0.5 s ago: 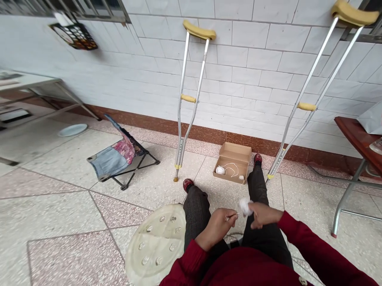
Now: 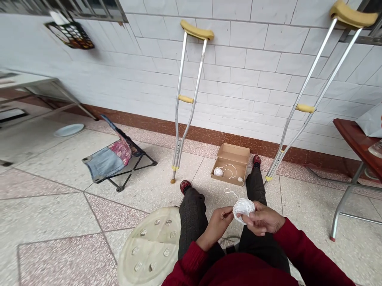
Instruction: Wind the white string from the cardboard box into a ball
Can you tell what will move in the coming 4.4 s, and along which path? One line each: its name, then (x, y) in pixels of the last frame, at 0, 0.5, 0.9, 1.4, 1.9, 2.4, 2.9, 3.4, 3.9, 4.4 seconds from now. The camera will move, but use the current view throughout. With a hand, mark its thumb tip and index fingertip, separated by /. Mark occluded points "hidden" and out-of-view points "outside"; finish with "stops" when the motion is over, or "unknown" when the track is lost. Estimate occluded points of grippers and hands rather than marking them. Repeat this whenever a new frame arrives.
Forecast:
ball of white string: (244, 211) (256, 194) (307, 163) (234, 194) (249, 183) (237, 219) (243, 206) (256, 198) (241, 206) (236, 223)
left hand: (237, 210)/(239, 219) (219, 202)/(227, 201) (211, 196)/(217, 193) (233, 190)/(236, 178) (232, 222)/(229, 235) (227, 203)/(225, 212) (228, 208)/(232, 212) (222, 200)/(223, 201) (225, 201)/(230, 195) (239, 235)/(245, 220)
right hand: (251, 217)/(239, 217) (268, 198)/(255, 200) (317, 173)/(304, 170) (238, 196)/(231, 198) (245, 192)/(243, 187) (240, 216)/(232, 222) (247, 206)/(240, 211) (264, 200)/(254, 204) (238, 217)/(243, 216) (240, 236)/(240, 236)

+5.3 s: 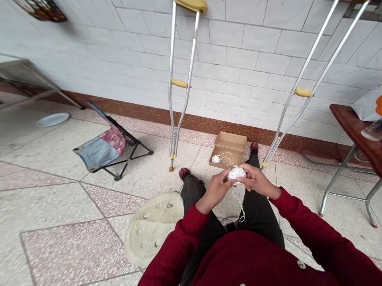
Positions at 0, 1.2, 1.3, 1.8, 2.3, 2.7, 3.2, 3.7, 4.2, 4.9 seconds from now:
ball of white string: (237, 174) (240, 203) (242, 192) (251, 152) (272, 144) (246, 149) (247, 143) (254, 139) (243, 146) (266, 133)
left hand: (238, 179)/(238, 173) (234, 185)/(233, 192) (235, 182)/(235, 189) (225, 189)/(227, 198) (209, 167)/(211, 178) (230, 166)/(230, 158) (241, 168)/(243, 162) (225, 161)/(228, 168) (227, 154)/(233, 161) (218, 166)/(221, 176)
right hand: (238, 180)/(237, 174) (243, 203)/(241, 200) (247, 193)/(243, 191) (256, 150)/(252, 150) (276, 144)/(273, 146) (251, 148)/(249, 150) (254, 141)/(251, 142) (262, 137)/(259, 137) (249, 145)/(246, 146) (267, 133)/(266, 135)

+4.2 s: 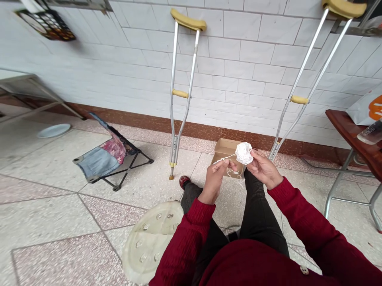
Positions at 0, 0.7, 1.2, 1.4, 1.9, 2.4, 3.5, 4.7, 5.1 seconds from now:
ball of white string: (244, 153) (266, 140) (233, 159) (242, 149) (256, 141) (243, 144) (254, 134) (250, 126) (227, 140)
left hand: (229, 161)/(235, 168) (220, 173)/(223, 183) (234, 174)/(238, 170) (236, 180)/(240, 191) (220, 188)/(221, 188) (242, 175)/(243, 175) (229, 186)/(230, 198) (216, 184)/(220, 189) (228, 161)/(229, 154)
right hand: (250, 152)/(246, 153) (267, 140)/(266, 141) (238, 156)/(235, 157) (247, 146)/(246, 148) (260, 138)/(257, 139) (249, 141)/(246, 142) (259, 131)/(258, 134) (255, 126)/(252, 128) (234, 137)/(230, 135)

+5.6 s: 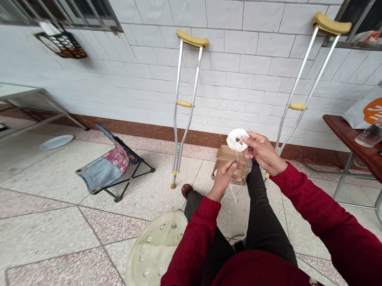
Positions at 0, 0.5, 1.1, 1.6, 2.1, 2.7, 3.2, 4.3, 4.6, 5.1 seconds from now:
ball of white string: (238, 140) (251, 134) (254, 136) (236, 175) (242, 169) (237, 195) (249, 170) (242, 191) (249, 167) (242, 206)
left hand: (237, 164)/(238, 160) (238, 170)/(241, 170) (234, 176)/(237, 182) (232, 174)/(228, 184) (238, 190)/(238, 201) (233, 182)/(231, 190) (244, 193)/(242, 202) (235, 184)/(233, 193) (242, 196)/(244, 202) (233, 197)/(231, 204)
right hand: (245, 138)/(241, 138) (258, 130)/(255, 133) (257, 134)/(256, 135) (236, 174)/(233, 172) (243, 172)/(244, 169) (241, 197)/(237, 193) (249, 174)/(250, 172) (247, 194)/(245, 189) (251, 171)/(252, 166) (247, 205)/(243, 204)

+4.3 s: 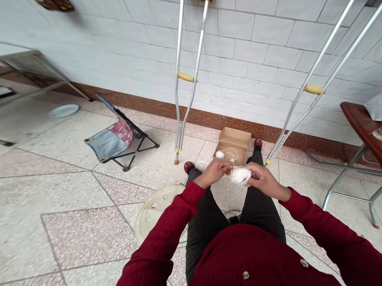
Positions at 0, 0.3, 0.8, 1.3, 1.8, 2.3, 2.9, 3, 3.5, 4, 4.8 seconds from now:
ball of white string: (240, 176) (251, 152) (239, 189) (242, 172) (271, 141) (287, 135) (287, 131) (282, 131) (245, 138) (237, 184) (235, 196)
left hand: (234, 168)/(231, 176) (240, 180)/(241, 185) (230, 180)/(228, 186) (243, 184)/(245, 190) (232, 186)/(232, 184) (223, 173)/(219, 184) (216, 170)/(213, 180) (212, 168)/(211, 175) (247, 160)/(248, 168) (235, 169)/(233, 177) (232, 183)/(229, 191)
right hand: (245, 179)/(244, 173) (252, 156)/(253, 152) (244, 188)/(239, 187) (248, 174)/(244, 164) (274, 144)/(273, 140) (283, 138)/(286, 138) (283, 133)/(286, 132) (282, 133)/(284, 132) (247, 142)/(248, 137) (243, 185)/(240, 181) (241, 198)/(236, 192)

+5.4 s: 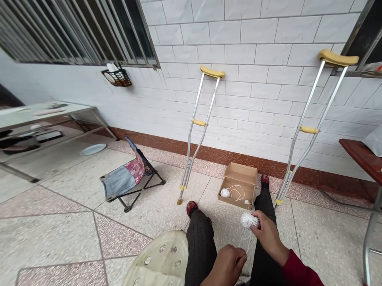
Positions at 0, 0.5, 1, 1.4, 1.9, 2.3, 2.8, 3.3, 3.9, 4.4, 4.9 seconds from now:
ball of white string: (249, 221) (244, 246) (253, 205) (254, 193) (277, 179) (272, 185) (259, 222) (263, 203) (292, 186) (272, 172) (264, 171)
left hand: (246, 258)/(241, 272) (245, 234)/(242, 249) unknown
right hand: (252, 224)/(251, 217) (248, 261)/(249, 247) (254, 208)/(254, 206) (258, 197)/(255, 186) (278, 184)/(278, 180) (273, 189)/(271, 183) (262, 227)/(256, 218) (269, 206)/(267, 199) (293, 191)/(295, 187) (274, 177)/(273, 170) (267, 177)/(267, 171)

